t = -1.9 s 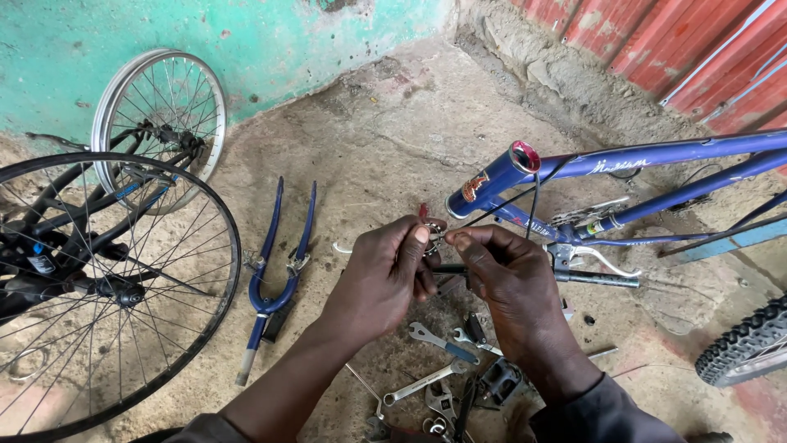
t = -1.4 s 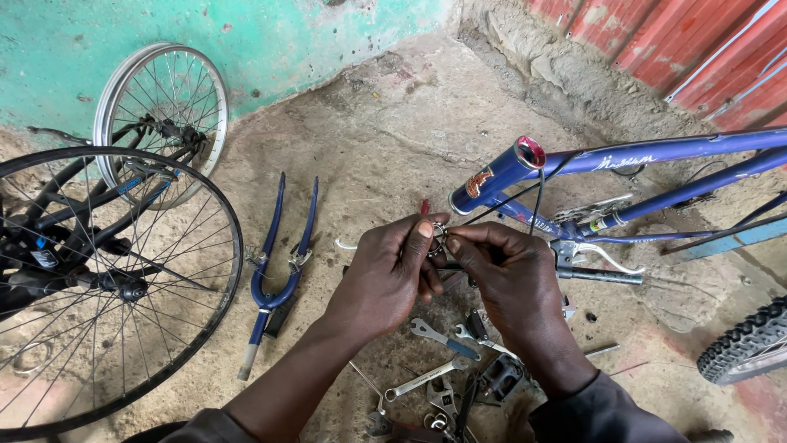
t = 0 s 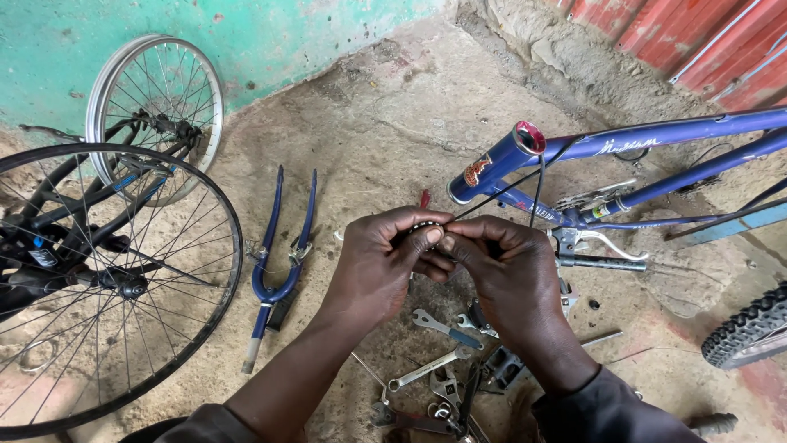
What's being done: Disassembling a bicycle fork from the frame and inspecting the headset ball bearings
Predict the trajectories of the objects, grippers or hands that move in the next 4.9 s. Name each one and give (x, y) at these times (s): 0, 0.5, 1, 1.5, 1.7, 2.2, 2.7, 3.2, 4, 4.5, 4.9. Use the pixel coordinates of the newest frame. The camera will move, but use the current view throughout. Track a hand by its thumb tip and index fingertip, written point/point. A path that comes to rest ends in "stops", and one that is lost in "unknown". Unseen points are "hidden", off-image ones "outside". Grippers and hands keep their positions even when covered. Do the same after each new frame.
left hand: (438, 232)/(452, 218) (439, 224)/(449, 221) (435, 223)/(455, 214) (427, 219)/(450, 218) (427, 220)/(447, 219) (424, 221)/(437, 216) (430, 222)/(450, 216) (443, 231)/(461, 224) (435, 229)/(443, 235) (435, 237)/(448, 243) (442, 244)/(453, 246)
right hand: (441, 236)/(438, 231) (441, 241)/(438, 230) (444, 232)/(436, 227) (441, 230)/(436, 233) (468, 226)/(453, 224) (483, 229)/(472, 212) (471, 221)/(454, 221) (471, 228)/(456, 219) (448, 240)/(445, 236) (434, 244)/(441, 238) (447, 247)/(451, 241)

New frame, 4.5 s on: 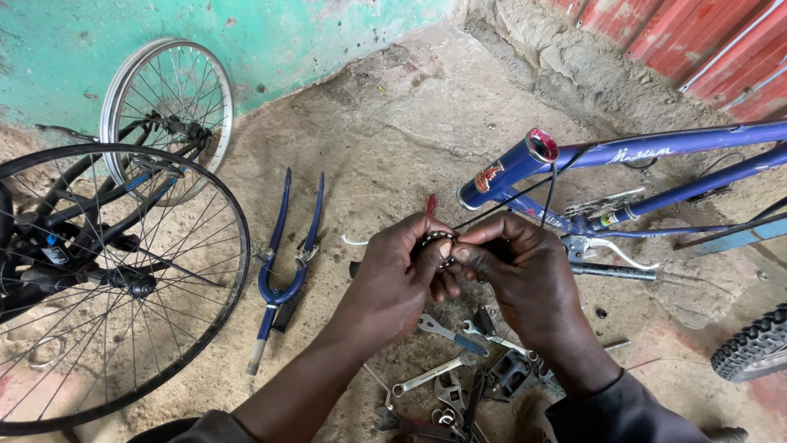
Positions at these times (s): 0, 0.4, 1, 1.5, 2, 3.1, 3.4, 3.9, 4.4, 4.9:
metal ball bearing retainer ring: (439, 249) (441, 252) (446, 266) (446, 253) (445, 256) (435, 248) (435, 248) (432, 243) (437, 255) (424, 248)
left hand: (445, 243)/(458, 250) (452, 251)/(463, 253) (460, 263)/(472, 261) (460, 250)/(471, 250) (458, 253)/(471, 253) (448, 242)/(451, 250) (452, 241)/(457, 247) (443, 236)/(452, 245) (448, 245)/(458, 238) (433, 242)/(445, 236)
right hand: (445, 251)/(451, 245) (457, 254)/(461, 248) (466, 267)/(467, 259) (464, 257)/(463, 249) (464, 256)/(464, 250) (450, 259)/(446, 246) (453, 256)/(450, 245) (469, 242)/(459, 238) (448, 252)/(442, 250) (466, 245)/(456, 234)

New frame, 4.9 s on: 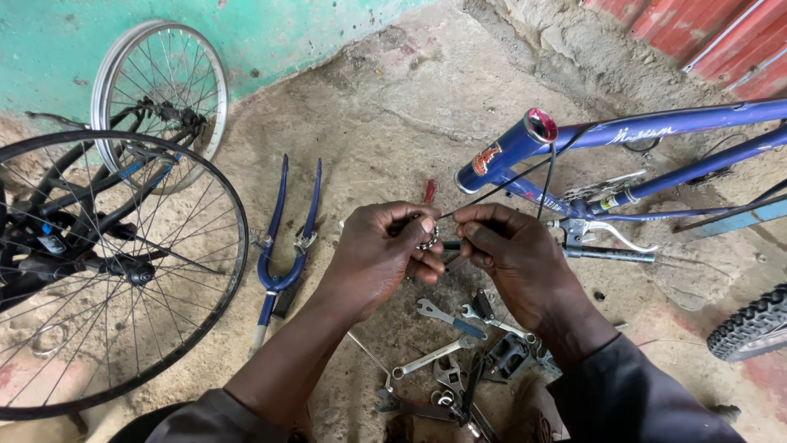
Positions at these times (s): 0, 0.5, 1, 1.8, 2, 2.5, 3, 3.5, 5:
metal ball bearing retainer ring: (423, 231) (435, 230) (444, 226) (443, 222) (440, 223) (438, 224) (437, 219) (440, 208) (434, 207)
left hand: (431, 225)/(444, 219) (431, 246)/(432, 214) (429, 222)/(450, 206) (438, 218)/(453, 203) (437, 217)/(447, 205) (435, 216)/(438, 208) (431, 211)/(435, 206) (429, 200)/(442, 187) (432, 205)/(436, 191)
right hand: (465, 228)/(455, 217) (457, 225)/(453, 218) (457, 223)/(454, 218) (450, 228)/(440, 231) (450, 230)/(439, 229) (435, 240)/(434, 230) (441, 230)/(444, 223) (496, 207)/(479, 198) (465, 228)/(464, 218)

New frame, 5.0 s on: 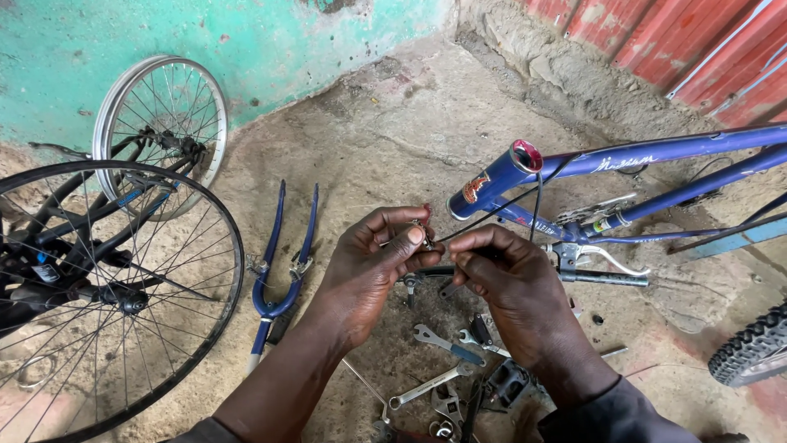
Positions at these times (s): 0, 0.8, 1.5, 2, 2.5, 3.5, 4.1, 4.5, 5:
metal ball bearing retainer ring: (423, 236) (433, 243) (433, 247) (428, 235) (420, 224) (423, 230) (439, 246) stops
left hand: (421, 234)/(425, 220) (433, 244)/(436, 223) (430, 241)/(431, 227) (420, 235)/(426, 216) (407, 223)/(422, 207) (418, 229)/(425, 213) (441, 248)/(444, 232) (432, 242)/(435, 235) (430, 242)/(430, 238)
right hand: (455, 256)/(454, 246) (445, 252)/(438, 245) (430, 254)/(432, 245) (435, 252)/(432, 236) (503, 221)/(484, 216) (488, 227)/(472, 227) (450, 249)/(439, 255) (450, 250)/(434, 263) (437, 257)/(433, 258)

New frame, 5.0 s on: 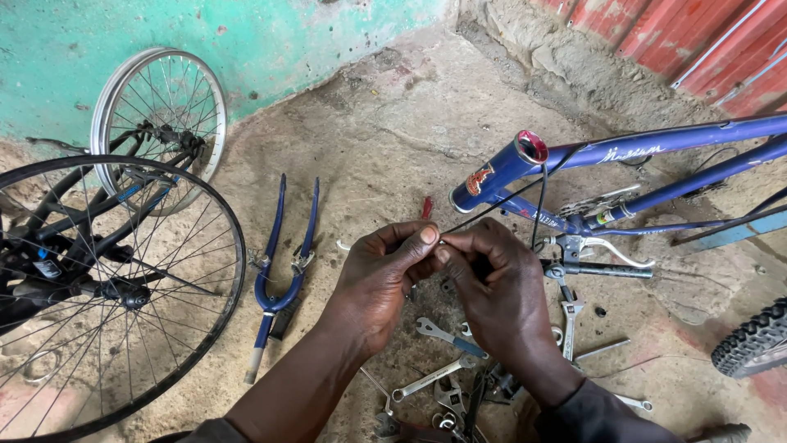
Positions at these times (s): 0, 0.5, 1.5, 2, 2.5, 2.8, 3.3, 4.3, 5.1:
metal ball bearing retainer ring: (439, 240) (432, 235) (416, 227) (418, 231) (424, 236) (430, 239) (434, 246) (435, 231) (436, 220)
left hand: (433, 235)/(434, 232) (423, 225)/(440, 232) (406, 211)/(423, 216) (410, 217)/(422, 221) (416, 220)/(430, 224) (423, 225)/(435, 229) (432, 229)/(440, 239) (425, 217)/(438, 215) (421, 212)/(447, 196)
right hand: (441, 251)/(436, 251) (437, 248)/(432, 233) (483, 257)/(479, 241) (479, 240)/(470, 231) (472, 238)/(457, 230) (456, 241)/(448, 239) (443, 252)/(430, 243) (456, 235)/(443, 224) (503, 248)/(505, 226)

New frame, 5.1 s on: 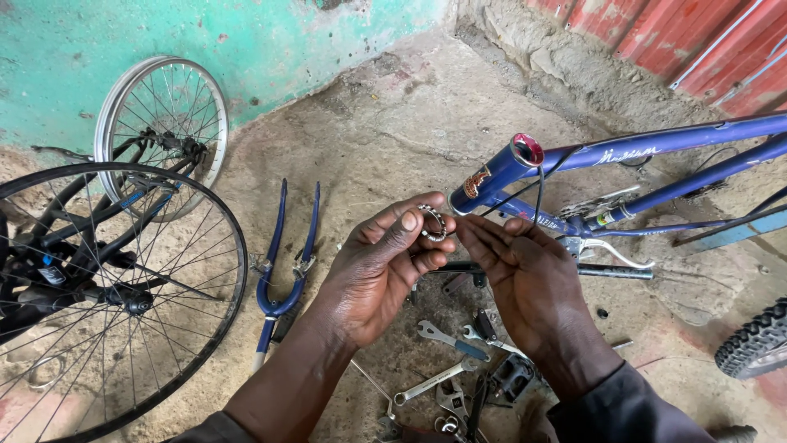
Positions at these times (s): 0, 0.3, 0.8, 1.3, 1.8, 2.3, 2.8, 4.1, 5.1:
metal ball bearing retainer ring: (430, 223) (432, 225) (433, 225) (436, 229) (437, 239) (438, 243) (436, 244) (419, 231) (328, 204)
left hand: (416, 215)/(442, 198) (416, 219)/(445, 197) (424, 222)/(442, 203) (429, 223)/(442, 204) (433, 227)/(441, 212) (431, 232)/(436, 229) (436, 231)/(436, 211) (413, 216)/(412, 210) (345, 210)/(341, 201)
right hand: (498, 250)/(500, 227) (502, 237)/(498, 219) (473, 231)/(458, 213) (456, 237)/(450, 230) (440, 246)/(433, 235) (436, 248)/(441, 243) (434, 252)/(426, 241) (438, 244)/(436, 233) (409, 289)/(420, 281)

